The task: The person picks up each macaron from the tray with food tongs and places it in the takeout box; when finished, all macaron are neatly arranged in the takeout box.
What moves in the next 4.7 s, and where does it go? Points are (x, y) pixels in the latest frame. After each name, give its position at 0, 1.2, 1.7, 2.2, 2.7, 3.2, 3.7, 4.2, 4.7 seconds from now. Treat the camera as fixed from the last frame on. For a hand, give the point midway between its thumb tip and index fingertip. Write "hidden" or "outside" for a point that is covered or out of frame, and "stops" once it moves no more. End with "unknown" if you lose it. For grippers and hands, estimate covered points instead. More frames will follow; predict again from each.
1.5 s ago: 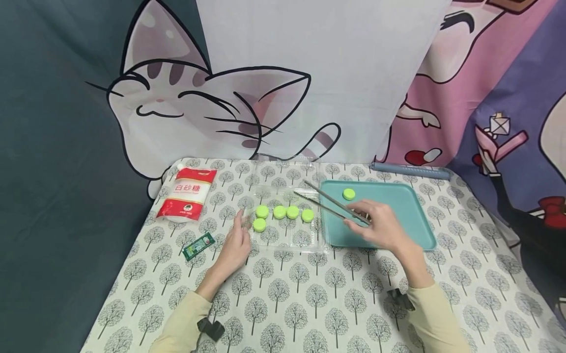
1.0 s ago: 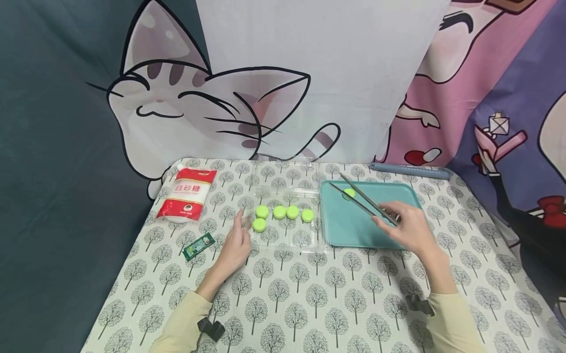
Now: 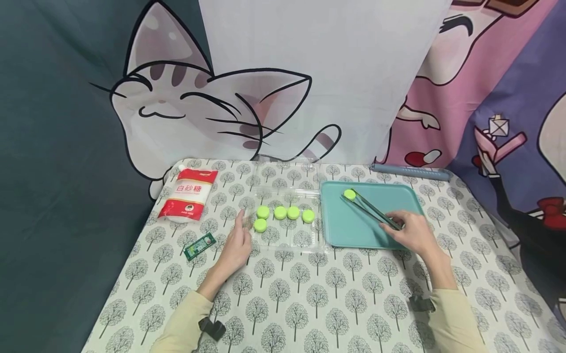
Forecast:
metal food tongs: (377, 212) (373, 204) (353, 207) (327, 220) (311, 229) (312, 230) (313, 229) (334, 217) (363, 209)
green macaron: (350, 194) (340, 181) (316, 186) (290, 207) (278, 223) stops
right hand: (385, 221) (381, 215) (361, 217) (335, 228) (321, 236) (320, 237) (324, 236) (344, 227) (373, 221)

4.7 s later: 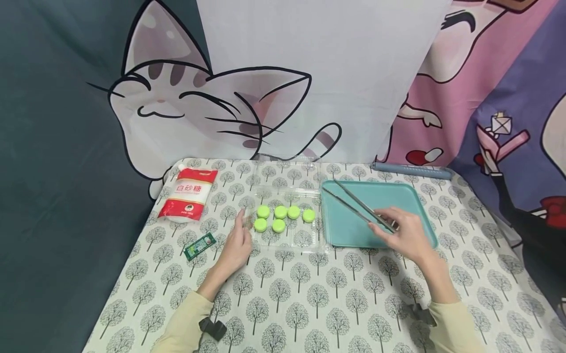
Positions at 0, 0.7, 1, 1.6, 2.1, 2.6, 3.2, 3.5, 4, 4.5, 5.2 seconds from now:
metal food tongs: (363, 209) (434, 212) (449, 223) (451, 236) (457, 249) stops
left hand: (244, 219) (244, 220) (244, 220) (244, 219) (244, 219) (244, 219) (245, 219) (245, 219) (245, 219) (244, 218) (225, 210)
right hand: (374, 221) (440, 225) (460, 238) (461, 249) (458, 222) (394, 177) (332, 175) (326, 174) (331, 154) (342, 145) (339, 207)

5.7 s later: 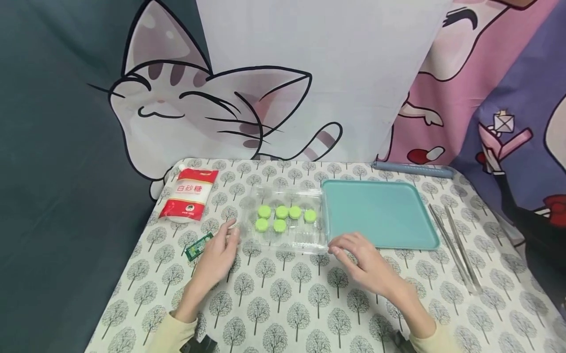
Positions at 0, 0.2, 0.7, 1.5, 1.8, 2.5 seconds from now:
left hand: (234, 224) (237, 231) (241, 237) (242, 244) stops

